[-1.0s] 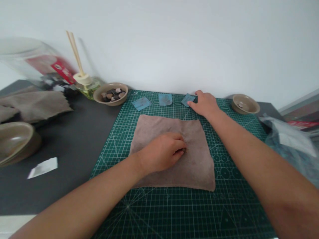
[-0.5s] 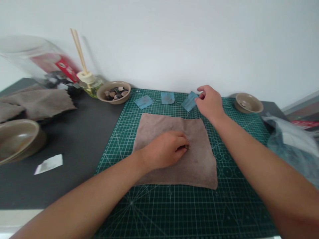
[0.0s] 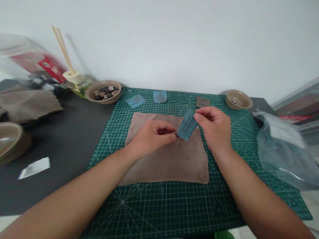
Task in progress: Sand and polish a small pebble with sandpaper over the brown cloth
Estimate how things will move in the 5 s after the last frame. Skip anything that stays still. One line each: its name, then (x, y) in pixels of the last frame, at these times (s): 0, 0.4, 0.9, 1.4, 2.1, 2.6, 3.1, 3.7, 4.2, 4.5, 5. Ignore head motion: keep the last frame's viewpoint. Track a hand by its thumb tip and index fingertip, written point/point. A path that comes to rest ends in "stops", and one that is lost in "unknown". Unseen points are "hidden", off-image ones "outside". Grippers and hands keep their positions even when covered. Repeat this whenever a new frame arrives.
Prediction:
blue sandpaper piece: (187, 125) (189, 130) (185, 137) (186, 131) (188, 137) (183, 140) (188, 144) (180, 145) (181, 147) (186, 147) (183, 145)
small tan pebble: (177, 135) (177, 132) hidden hidden (180, 136) (180, 140) (179, 144) (179, 146) (178, 149) (178, 150) (178, 147)
left hand: (179, 138)/(180, 135) (180, 134)/(177, 133) (180, 140)/(178, 138) (180, 135)/(178, 134) (182, 135)/(181, 131) (174, 144)/(176, 147) (177, 146)/(180, 147) (173, 148)/(175, 152) (171, 149)/(173, 153) (174, 149)/(176, 154) (174, 148)/(176, 151)
right hand: (194, 115)/(195, 113) (197, 120)/(197, 119) (191, 123)/(191, 122) (188, 125)/(188, 123) (183, 130)/(186, 132) (175, 144)/(182, 142) (184, 145)/(189, 140) (178, 150)/(184, 145) (177, 152)/(183, 148) (181, 153)/(189, 147) (177, 151)/(187, 146)

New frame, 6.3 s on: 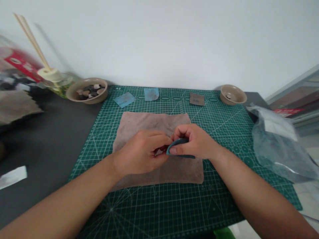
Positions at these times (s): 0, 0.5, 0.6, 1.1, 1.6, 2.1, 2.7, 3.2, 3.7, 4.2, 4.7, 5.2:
blue sandpaper piece: (175, 144) (176, 146) (179, 146) (178, 147) (175, 147) (177, 149) (178, 147) (179, 149) (173, 149) (178, 144) stops
left hand: (167, 150)/(163, 156) (170, 152)/(166, 159) (173, 153)/(171, 158) (169, 150)/(166, 158) (167, 151)/(164, 158) (166, 153)/(167, 158) (168, 151)/(166, 158) (167, 152)/(167, 160) (166, 154)/(164, 159) (169, 150)/(175, 149) (169, 149)/(173, 153) (169, 150)/(173, 153)
right hand: (168, 156)/(176, 146) (170, 158)/(179, 146) (173, 157)/(181, 146) (171, 156)/(179, 147) (167, 157)/(176, 149) (168, 158)/(176, 150) (169, 158)/(180, 148) (169, 160)/(180, 148) (166, 161)/(178, 150) (170, 155)/(183, 144) (170, 157)/(181, 146) (169, 156)/(180, 147)

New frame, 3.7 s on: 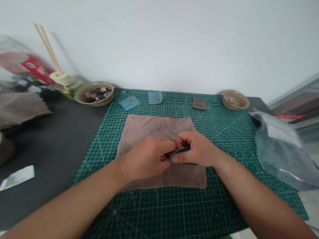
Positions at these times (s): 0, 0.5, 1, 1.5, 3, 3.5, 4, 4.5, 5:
blue sandpaper piece: (177, 152) (182, 147) (181, 149) (180, 148) (179, 151) (183, 152) (181, 153) (175, 155) (184, 150)
left hand: (169, 157)/(168, 163) (174, 153)/(179, 153) (173, 153)/(177, 157) (173, 153)/(177, 157) (173, 156)/(172, 164) (174, 157)/(177, 163) (175, 157)/(179, 161) (172, 155)/(175, 162) (175, 155)/(180, 158)
right hand: (170, 164)/(182, 153) (174, 159)/(187, 148) (174, 161)/(185, 150) (174, 159)/(184, 150) (172, 161)/(182, 152) (175, 162)/(185, 151) (176, 164)/(184, 152) (174, 161)/(182, 152) (175, 162)/(185, 151)

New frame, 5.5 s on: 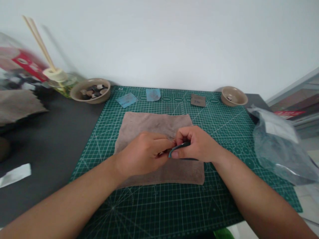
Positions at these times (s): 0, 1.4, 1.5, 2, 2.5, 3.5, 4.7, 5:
blue sandpaper piece: (177, 147) (177, 146) (182, 146) (178, 144) (186, 139) (186, 139) (178, 144) (183, 143)
small tan pebble: hidden hidden (171, 151) (171, 144) (170, 138) (172, 143) (173, 148) (173, 149)
left hand: (171, 150)/(173, 155) (170, 150)/(173, 154) (172, 151)/(177, 152) (170, 149)/(170, 153) (172, 141)/(180, 132) (173, 145)/(183, 137) (167, 147)/(173, 147) (175, 152)/(178, 154)
right hand: (171, 160)/(181, 149) (170, 155)/(181, 148) (172, 155)/(183, 147) (170, 155)/(181, 147) (180, 142)/(189, 137) (181, 144)/(188, 139) (167, 152)/(177, 147) (176, 152)/(187, 145)

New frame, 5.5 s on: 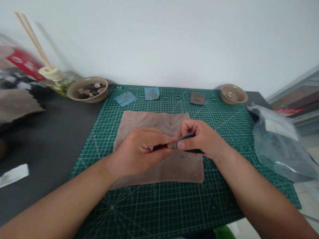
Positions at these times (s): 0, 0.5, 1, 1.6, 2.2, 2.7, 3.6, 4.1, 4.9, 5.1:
blue sandpaper piece: (182, 139) (178, 141) (177, 143) (178, 140) (179, 140) (179, 141) (179, 141) (179, 142) (180, 148) (180, 148)
left hand: (173, 147)/(172, 151) (171, 148)/(171, 151) (169, 149)/(171, 152) (169, 146)/(167, 152) (168, 145)/(169, 148) (168, 145)/(169, 149) (168, 145)/(168, 149) (169, 147)/(171, 149) (173, 153)/(175, 158) (173, 153)/(174, 156)
right hand: (171, 147)/(183, 142) (169, 151)/(181, 143) (168, 152)/(179, 146) (166, 149)/(177, 143) (164, 148)/(173, 146) (163, 149)/(174, 148) (163, 148)/(170, 146) (163, 151)/(169, 148) (170, 159)/(172, 157) (171, 156)/(175, 158)

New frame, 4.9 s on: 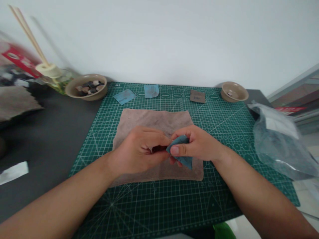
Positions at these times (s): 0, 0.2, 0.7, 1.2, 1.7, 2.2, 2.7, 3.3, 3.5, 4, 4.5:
blue sandpaper piece: (179, 146) (179, 145) (177, 141) (176, 144) (176, 143) (180, 145) (178, 143) (177, 142) (181, 141) (183, 139) (183, 139)
small tan pebble: hidden hidden hidden hidden hidden (169, 151) (168, 149) (167, 147) (167, 146) (167, 143) (167, 143)
left hand: (172, 151)/(174, 155) (172, 150)/(173, 154) (168, 146)/(169, 151) (168, 150)/(168, 155) (168, 149)/(170, 155) (169, 150)/(173, 153) (168, 149)/(170, 152) (167, 146)/(170, 152) (169, 149)/(173, 149) (168, 150)/(177, 143) (169, 150)/(177, 143)
right hand: (169, 156)/(171, 155) (170, 153)/(174, 156) (163, 153)/(170, 151) (164, 157)/(171, 155) (165, 159)/(169, 155) (167, 157)/(167, 155) (165, 155)/(168, 152) (165, 156)/(169, 152) (171, 156)/(173, 153) (175, 150)/(176, 150) (173, 150)/(179, 152)

